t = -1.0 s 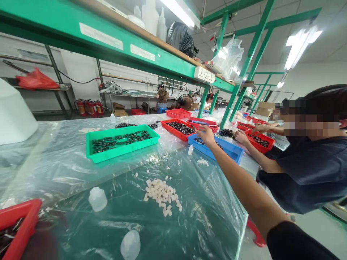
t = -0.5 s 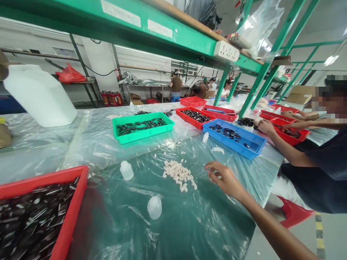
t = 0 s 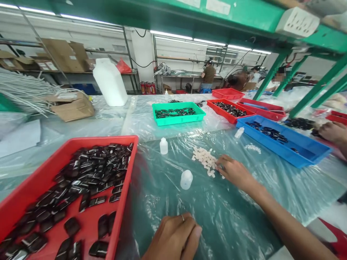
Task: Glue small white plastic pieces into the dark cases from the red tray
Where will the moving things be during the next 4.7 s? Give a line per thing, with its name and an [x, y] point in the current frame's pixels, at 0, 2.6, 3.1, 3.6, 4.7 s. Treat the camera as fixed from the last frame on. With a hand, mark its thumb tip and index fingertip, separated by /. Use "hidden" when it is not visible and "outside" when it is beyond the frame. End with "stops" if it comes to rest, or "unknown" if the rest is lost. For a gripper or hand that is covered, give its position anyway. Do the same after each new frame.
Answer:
translucent glue squeeze bottle: [187, 180] [199, 166] [200, 172] [207, 171] [212, 175]
right hand: [215, 167]/[215, 164] [205, 172]/[195, 162] [203, 176]/[199, 167] [209, 180]/[205, 165] [211, 184]/[205, 168]

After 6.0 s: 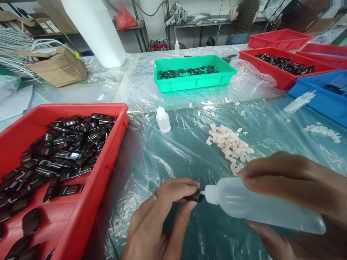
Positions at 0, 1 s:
translucent glue squeeze bottle: [263, 204] [263, 187]
dark glossy plastic case: [195, 196] [185, 198]
left hand: [184, 202]/[197, 193] [195, 201]/[198, 199]
right hand: [249, 215]/[242, 184] [254, 196]/[256, 170]

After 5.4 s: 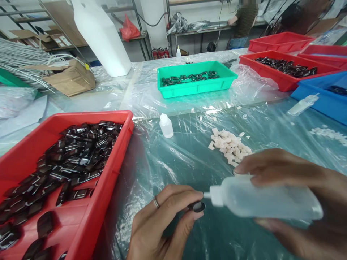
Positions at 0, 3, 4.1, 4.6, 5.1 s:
translucent glue squeeze bottle: [265, 198] [206, 197] stops
dark glossy plastic case: [197, 207] [193, 240] outside outside outside
left hand: [195, 209]/[204, 200] [194, 238]/[207, 240] outside unknown
right hand: [257, 218]/[255, 187] [256, 170]/[250, 176] unknown

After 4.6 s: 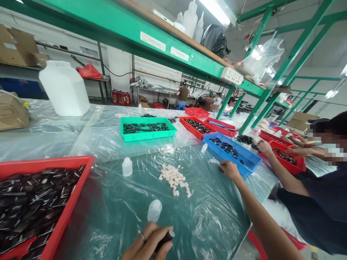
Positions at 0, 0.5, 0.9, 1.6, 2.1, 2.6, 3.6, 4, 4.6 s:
dark glossy plastic case: [158, 236] [166, 241] [166, 240] [169, 242] [171, 241] [170, 242] [188, 228] [237, 153] hidden
small white plastic piece: hidden hidden hidden [190, 209] [178, 237] [174, 239] hidden hidden hidden
right hand: [214, 163]/[215, 160] [217, 166]/[219, 163] [217, 176]/[218, 174] [194, 210]/[190, 209] [182, 240]/[176, 235] [181, 244]/[172, 234] [200, 215]/[198, 212] [229, 150]/[229, 147] [153, 226]/[154, 206]

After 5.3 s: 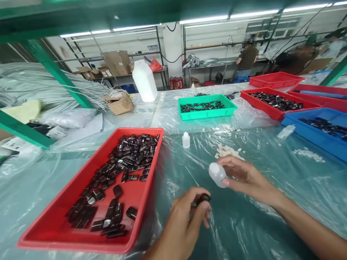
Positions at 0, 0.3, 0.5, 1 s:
translucent glue squeeze bottle: [219, 175] [219, 177] [216, 180] [220, 182]
dark glossy plastic case: [203, 199] [195, 186] [195, 190] [198, 190]
left hand: [207, 199]/[211, 200] [198, 188]/[198, 188] [198, 193]/[198, 189] [198, 194]/[200, 188]
right hand: [220, 178]/[214, 167] [220, 186]/[212, 172] [220, 186]/[211, 174] [227, 194]/[215, 179]

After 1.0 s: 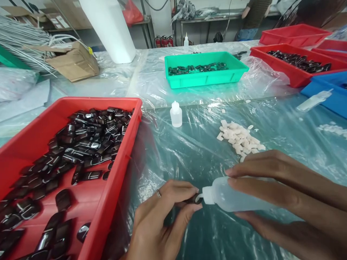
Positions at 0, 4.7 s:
translucent glue squeeze bottle: [241, 194] [258, 200]
right hand: [252, 211]/[233, 189] [248, 214]/[241, 190]

